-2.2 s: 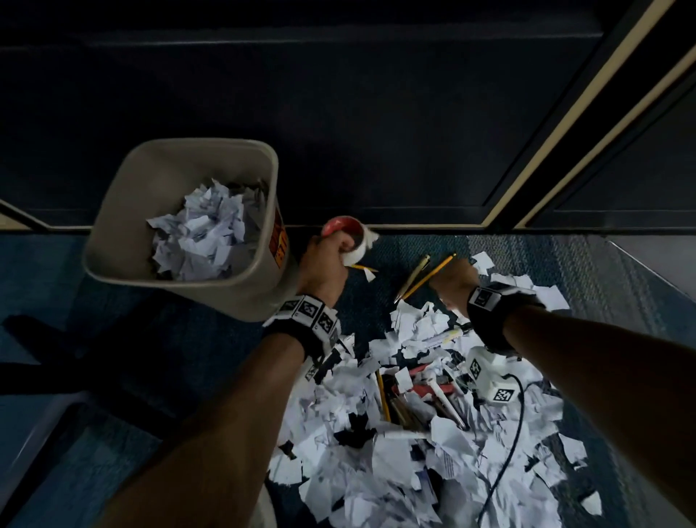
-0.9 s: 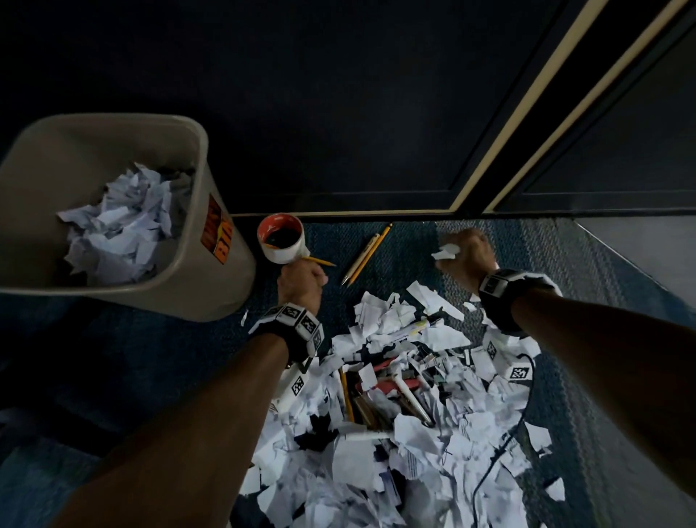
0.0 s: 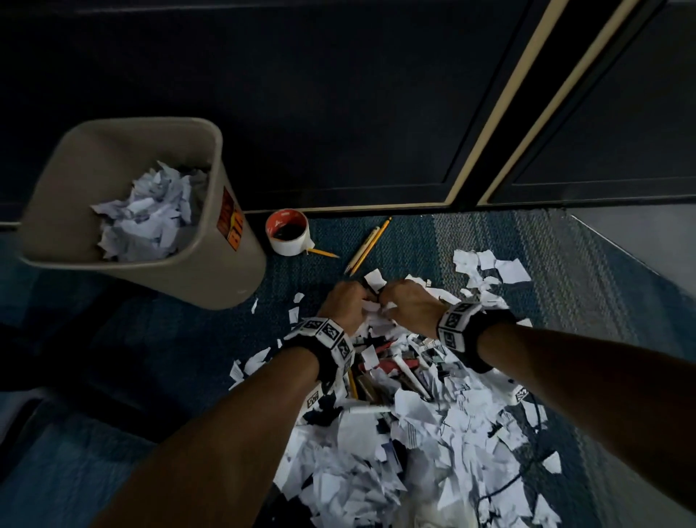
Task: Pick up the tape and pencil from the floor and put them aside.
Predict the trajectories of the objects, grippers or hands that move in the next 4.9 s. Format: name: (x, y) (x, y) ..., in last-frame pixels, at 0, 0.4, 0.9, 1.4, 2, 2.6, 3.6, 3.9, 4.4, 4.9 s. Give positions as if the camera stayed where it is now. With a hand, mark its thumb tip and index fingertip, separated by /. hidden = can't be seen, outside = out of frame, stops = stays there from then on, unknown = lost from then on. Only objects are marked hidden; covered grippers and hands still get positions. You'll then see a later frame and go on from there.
pile of torn white paper: (408, 419) (408, 419) (408, 419) (408, 419) (408, 419) (401, 411) (379, 408) (376, 398) (392, 394) (389, 397)
handful of white paper scraps: (370, 307) (335, 240) (78, 142) hidden hidden hidden hidden hidden hidden hidden
left hand: (373, 310)/(371, 311) (332, 243)/(330, 236) (89, 154)/(93, 157) (234, 195)/(231, 199) (384, 389)/(383, 382) (427, 418)/(432, 402) (349, 486)/(333, 455) (326, 434)/(306, 404) (311, 378)/(267, 338) (301, 370)/(298, 353)
right hand: (388, 313)/(382, 312) (387, 267)/(382, 262) (124, 159)/(139, 153) (286, 187)/(267, 176) (459, 408)/(464, 342) (469, 406)/(467, 372) (457, 411)/(465, 396) (445, 428)/(450, 388) (465, 368)/(472, 318) (460, 358)/(470, 347)

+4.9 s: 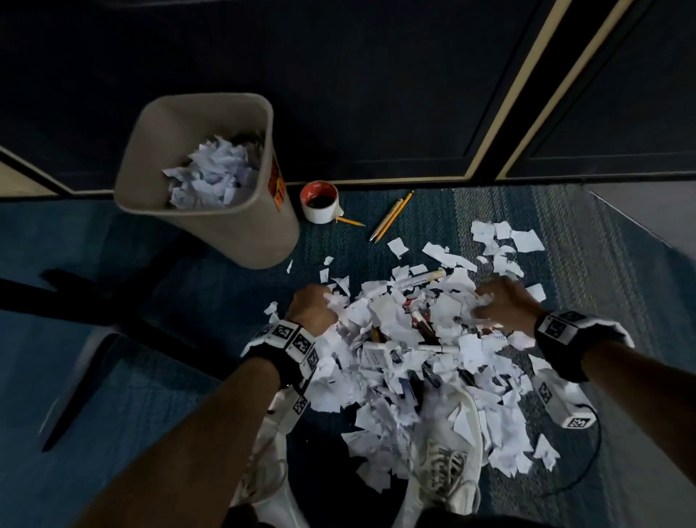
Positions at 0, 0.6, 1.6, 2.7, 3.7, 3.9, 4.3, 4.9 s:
pile of torn white paper: (408, 354) (400, 338) (400, 338) (409, 357) (411, 356) (411, 353) (415, 345) (399, 361)
handful of white paper scraps: (337, 305) (305, 216) (211, 148) hidden hidden hidden hidden hidden
left hand: (333, 318)/(330, 305) (322, 216)/(310, 204) (159, 115)/(157, 110) (392, 370)/(377, 350) (343, 338)/(336, 325) (354, 373)/(346, 362) (398, 413)/(374, 382) (369, 356)/(362, 339)
right hand: (475, 314)/(484, 306) (504, 288)/(488, 260) (174, 110)/(191, 105) (452, 378)/(459, 363) (487, 366)/(488, 357) (449, 406)/(472, 399) (404, 416)/(439, 401) (480, 393)/(483, 376)

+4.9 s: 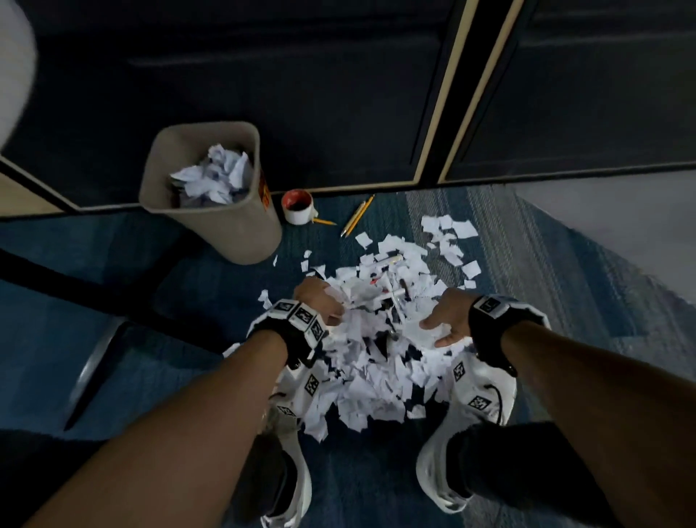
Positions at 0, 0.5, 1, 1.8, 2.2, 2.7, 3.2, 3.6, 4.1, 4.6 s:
handful of white paper scraps: (339, 299) (237, 160) (191, 152) hidden hidden hidden hidden hidden hidden hidden
handful of white paper scraps: (424, 324) (301, 174) (215, 147) hidden hidden hidden hidden hidden hidden hidden
left hand: (342, 313)/(337, 303) (230, 157)/(233, 154) (184, 149)/(183, 150) (237, 148)/(244, 141) (246, 249)/(251, 252) (238, 357)/(238, 332) (244, 346)/(243, 346) (248, 349)/(250, 349) (250, 329)/(263, 324) (277, 346)/(278, 345)
right hand: (424, 331)/(426, 320) (299, 171)/(308, 161) (204, 145)/(212, 153) (273, 166)/(269, 165) (291, 260)/(290, 261) (292, 317)/(295, 289) (298, 307)/(292, 310) (274, 336)/(257, 313) (310, 331)/(294, 315) (296, 351)/(285, 353)

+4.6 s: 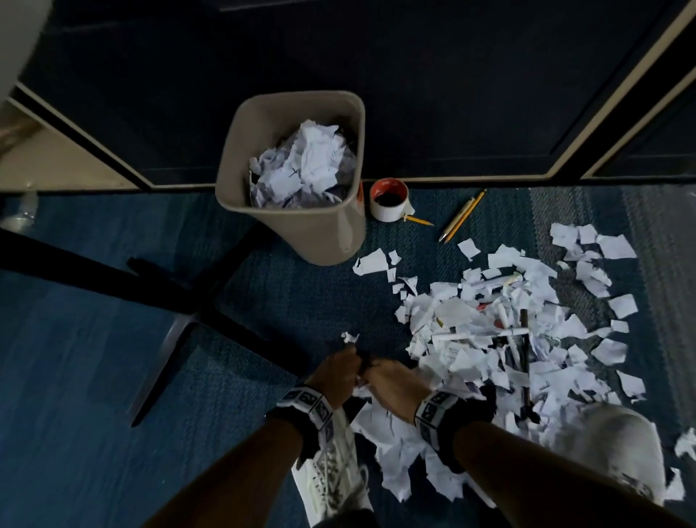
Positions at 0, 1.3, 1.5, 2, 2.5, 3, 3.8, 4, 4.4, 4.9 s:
left hand: (354, 369)/(353, 365) (348, 318)/(346, 323) (356, 355)/(356, 325) (358, 324)/(355, 330) (281, 140)/(282, 132) (301, 195)/(305, 188) (343, 343)/(340, 347) (340, 331)/(344, 339) (360, 273)/(363, 260) (374, 289)/(383, 292)
right hand: (378, 382)/(363, 380) (402, 310)/(398, 281) (404, 330)/(390, 311) (409, 279)/(407, 277) (309, 139)/(329, 133) (379, 132)/(374, 129) (394, 312)/(397, 315) (391, 305)/(392, 310) (395, 304)/(389, 306) (406, 274)/(410, 260)

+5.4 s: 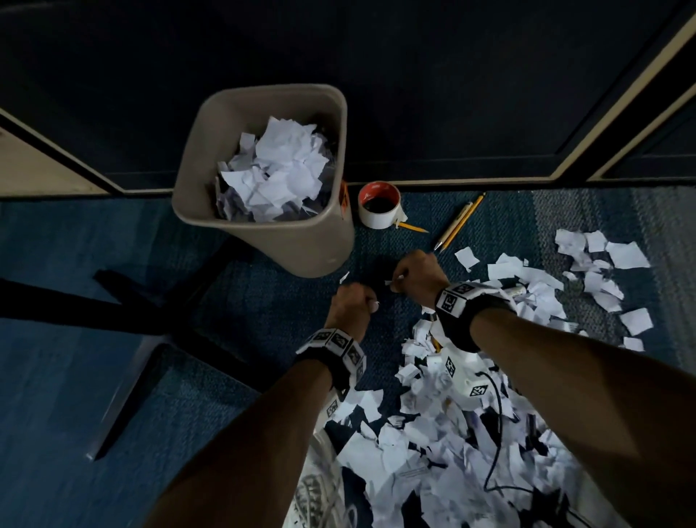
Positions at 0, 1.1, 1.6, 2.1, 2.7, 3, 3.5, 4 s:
handful of white paper scraps: hidden hidden hidden hidden (352, 416) (363, 418) (362, 421) (385, 453)
left hand: (371, 306)/(373, 315) (334, 276)/(336, 275) (226, 182)/(226, 131) (339, 410)/(336, 393) (334, 408)/(332, 408) (355, 421)/(351, 406) (348, 420)/(357, 409) (363, 422)/(368, 416)
right hand: (392, 288)/(395, 287) (389, 229)/(393, 241) (309, 171)/(303, 143) (373, 397)/(376, 385) (369, 415)/(362, 421) (366, 438)/(359, 403) (374, 425)/(375, 429) (411, 459)/(404, 467)

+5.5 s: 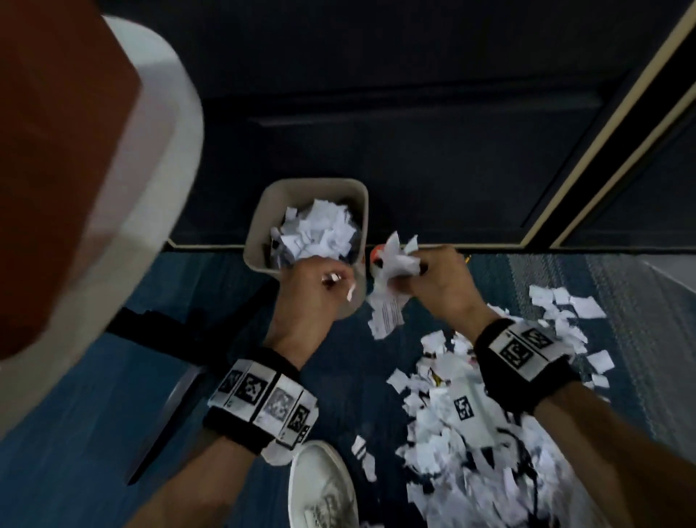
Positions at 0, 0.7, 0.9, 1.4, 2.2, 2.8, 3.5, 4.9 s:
pile of torn white paper: (484, 435) (484, 435) (484, 435) (484, 435) (504, 424) (489, 423) (487, 415) (487, 415)
left hand: (348, 280)/(353, 277) (309, 204)/(322, 188) (422, 216)/(433, 206) (507, 364)/(493, 358) (458, 409)/(435, 380) (480, 353)/(443, 333) (456, 353)/(449, 353) (296, 217)/(296, 204)
right hand: (391, 284)/(401, 285) (376, 214)/(362, 195) (470, 231)/(462, 228) (590, 402)/(586, 390) (555, 396)/(546, 383) (503, 352)/(515, 325) (575, 366)/(565, 338) (348, 215)/(346, 202)

